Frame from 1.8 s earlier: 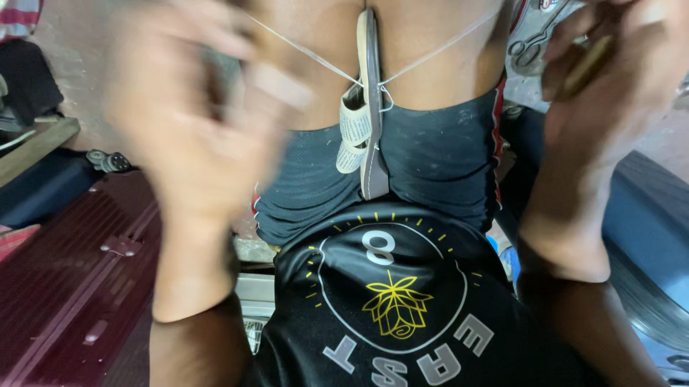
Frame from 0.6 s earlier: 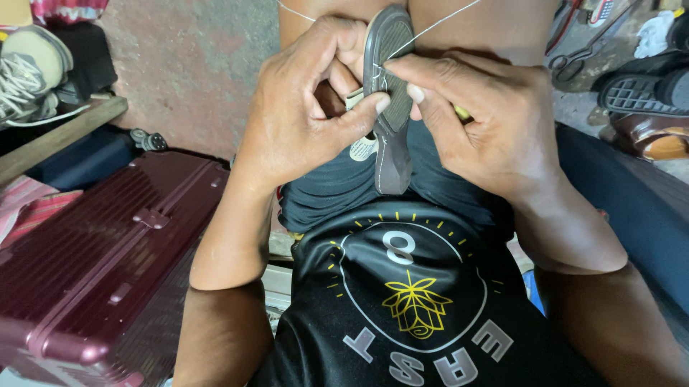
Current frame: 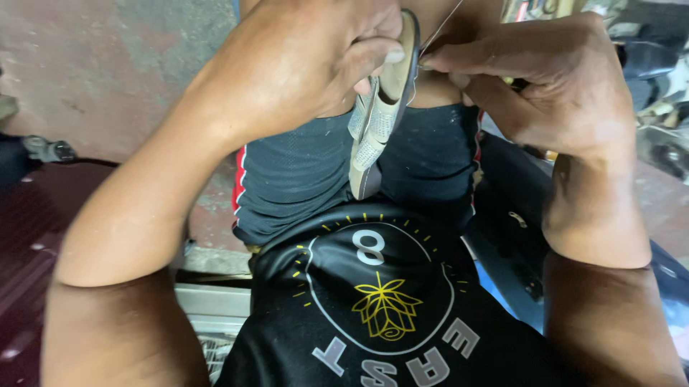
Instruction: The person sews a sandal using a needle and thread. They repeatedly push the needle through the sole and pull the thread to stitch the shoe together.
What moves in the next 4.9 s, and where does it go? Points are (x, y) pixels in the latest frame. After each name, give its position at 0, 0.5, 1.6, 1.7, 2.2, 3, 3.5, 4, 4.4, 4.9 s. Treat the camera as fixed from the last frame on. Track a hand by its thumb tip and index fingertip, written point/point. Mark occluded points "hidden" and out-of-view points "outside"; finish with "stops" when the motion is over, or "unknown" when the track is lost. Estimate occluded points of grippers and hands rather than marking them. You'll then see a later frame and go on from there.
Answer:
beige sandal with dark sole: (383, 105) (381, 111) (327, 108) (336, 107) (344, 114) (357, 96) (375, 100) (399, 89) (404, 91) (396, 83)
wooden-handled stitching awl: (490, 77) (514, 68) (492, 57) (499, 53) (496, 41) (496, 44) (480, 56) hidden hidden hidden
white thread: (439, 29) (439, 29) (439, 29) (439, 29) (439, 29) (439, 29) (439, 29) (318, 31) stops
left hand: (387, 49)/(377, 52) (407, 32)/(394, 30) (331, 1)/(354, 21) outside/(352, 16) (351, 24)/(361, 4) (346, 29)/(349, 16) (376, 68)/(355, 57) (376, 94)/(366, 63) (388, 86)/(371, 60) (414, 93)/(381, 25)
right hand: (475, 70)/(445, 59) (463, 61)/(455, 56) (450, 56)/(451, 54) (454, 56)/(456, 51) (454, 41)/(469, 45) (450, 42)/(455, 46) (444, 47)/(444, 57) (438, 58)/(500, 59) (442, 53)/(484, 76) (429, 71)/(485, 66)

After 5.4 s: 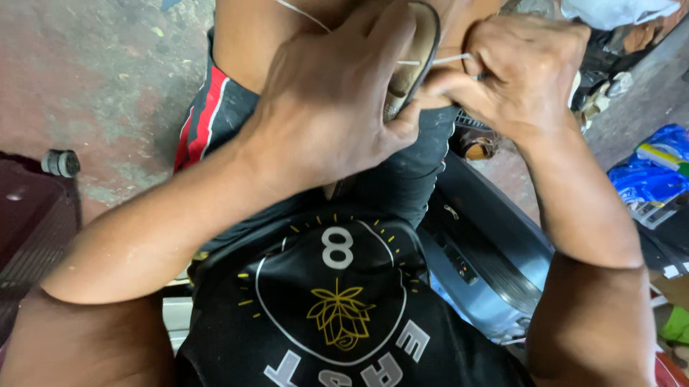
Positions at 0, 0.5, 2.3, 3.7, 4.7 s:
beige sandal with dark sole: (401, 86) hidden (397, 123) (368, 99) (355, 100)
wooden-handled stitching awl: (472, 58) hidden (597, 71) (446, 83) (452, 108)
white thread: (436, 60) (461, 89) (383, 80) (439, 63) (383, 59)
left hand: (418, 93)/(410, 33) (435, 118)/(461, 77) (423, 124)/(459, 11) (334, 69)/(328, 78) (358, 86)/(343, 38)
right hand: (430, 84)/(492, 71) (479, 94)/(502, 103) (652, 21)/(625, 25) (370, 99)/(433, 31) (396, 123)/(474, 10)

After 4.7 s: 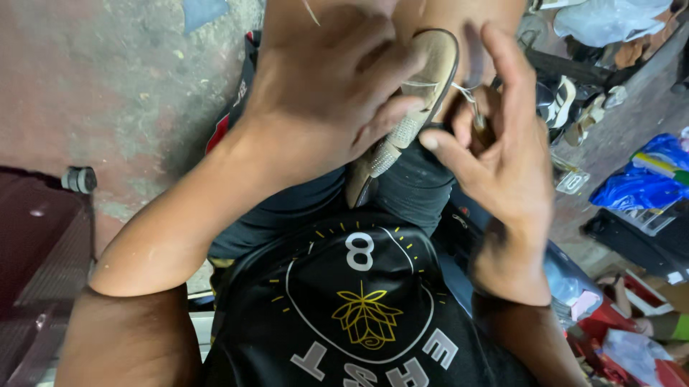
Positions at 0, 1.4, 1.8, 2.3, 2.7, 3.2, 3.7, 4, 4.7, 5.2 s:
beige sandal with dark sole: (405, 118) (389, 128) (392, 148) (382, 114) (342, 81) (334, 90) (332, 86) (336, 89) (395, 123) (424, 142)
wooden-handled stitching awl: (480, 123) (486, 118) (498, 106) (455, 98) (477, 95) (387, 93) (389, 102) (394, 104) (500, 111) (536, 137)
white thread: (431, 85) (520, 82) (455, 108) (316, 32) (425, 54) (445, 59) stops
left hand: (406, 107)/(398, 68) (437, 90)/(415, 54) (433, 74)/(399, 64) (447, 114)/(464, 48) (389, 113)/(376, 81) (379, 138)/(372, 102) (388, 140)/(388, 106) (408, 139)/(406, 105) (474, 100)/(443, 106) (468, 79)/(455, 90)
right hand: (429, 137)/(498, 40) (593, 59)/(556, 70) (589, 10)/(547, 49) (572, 57)/(522, 75) (584, 98)/(532, 91) (435, 126)/(433, 108) (443, 125)/(439, 109) (465, 126)/(456, 105) (498, 115)/(490, 106) (499, 108)/(498, 97)

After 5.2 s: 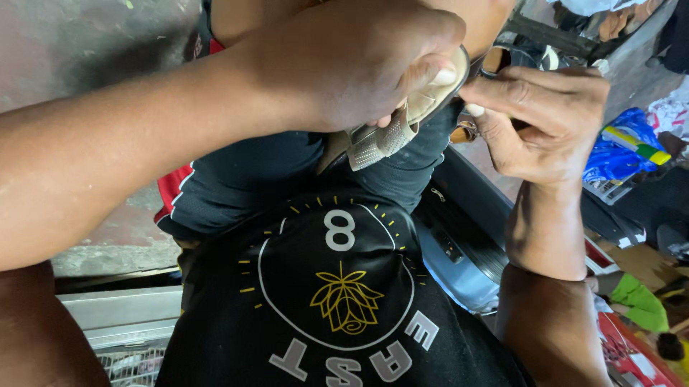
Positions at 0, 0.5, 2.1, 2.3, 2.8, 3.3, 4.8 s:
beige sandal with dark sole: (401, 118) (409, 129) hidden (401, 40) (401, 40) (401, 40) (387, 50)
wooden-handled stitching awl: (511, 116) (513, 116) hidden hidden (489, 12) (489, 12) (438, 21)
white thread: (422, 31) (422, 31) (422, 31) (422, 31) (422, 31) (422, 31) (483, 9)
left hand: (439, 63)/(426, 74) (436, 67)/(439, 73) (513, 239)/(520, 234) (492, 233)/(499, 228) (499, 256)/(504, 251) (516, 270)/(521, 266) (605, 19)/(608, 13)
right hand: (472, 95)/(471, 83) (471, 96)/(475, 100) (309, 255)/(310, 228) outside outside outside (633, 31)/(645, 20)

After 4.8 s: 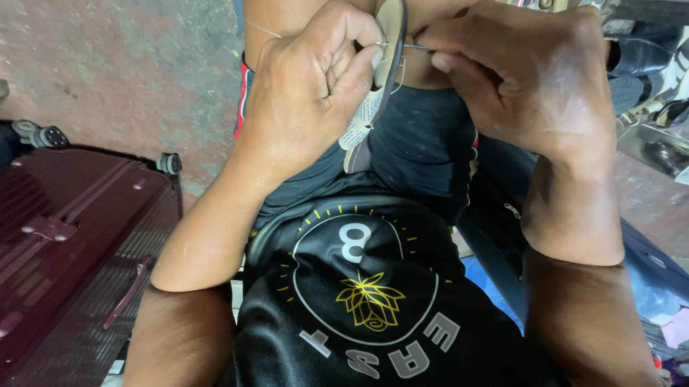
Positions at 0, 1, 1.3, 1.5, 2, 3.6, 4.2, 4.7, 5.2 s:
beige sandal with dark sole: (376, 86) (387, 103) (375, 94) (368, 92) (351, 114) (283, 86) (273, 73) (279, 63) (269, 82)
wooden-handled stitching awl: (441, 49) (459, 54) (461, 56) (465, 59) hidden hidden outside (291, 6) (353, 53)
white thread: (385, 45) (438, 59) (423, 68) (423, 60) hidden (362, 2) outside outside outside
left hand: (375, 53)/(369, 48) (354, 21)/(328, 12) (382, 75)/outside (395, 84)/(388, 8) (543, 31)/(544, 25) (474, 123)/(553, 20) (469, 139)/(523, 65) (525, 134)/(536, 62) (524, 135)/(532, 63)
right hand: (446, 55)/(441, 44) (405, 52)/(449, 29) (458, 41)/(496, 46) (487, 48)/(512, 53) (509, 79)/(521, 55) unknown

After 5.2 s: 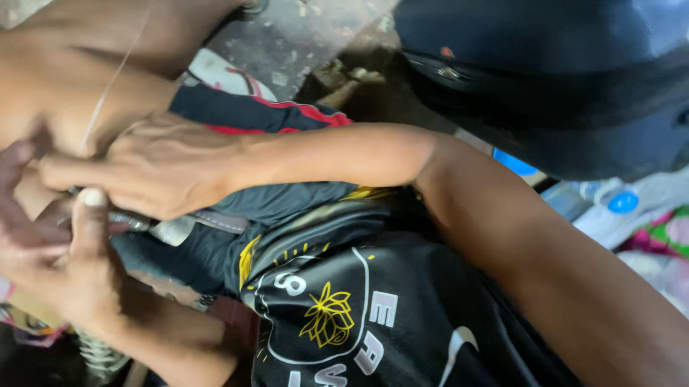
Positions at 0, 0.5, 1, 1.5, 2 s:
beige sandal with dark sole: (156, 221) (95, 213) (69, 210) (71, 205) (45, 216)
wooden-handled stitching awl: (114, 172) (97, 172) (49, 163) (48, 156) (41, 131)
white thread: (99, 108) (57, 202) outside (34, 195) (16, 177)
left hand: (93, 189)/(23, 165) (55, 222)/(59, 226) outside outside (11, 202)/(17, 228)
right hand: (108, 190)/(65, 174) (109, 214)/(31, 170) (72, 196)/outside (69, 192)/outside (95, 205)/outside

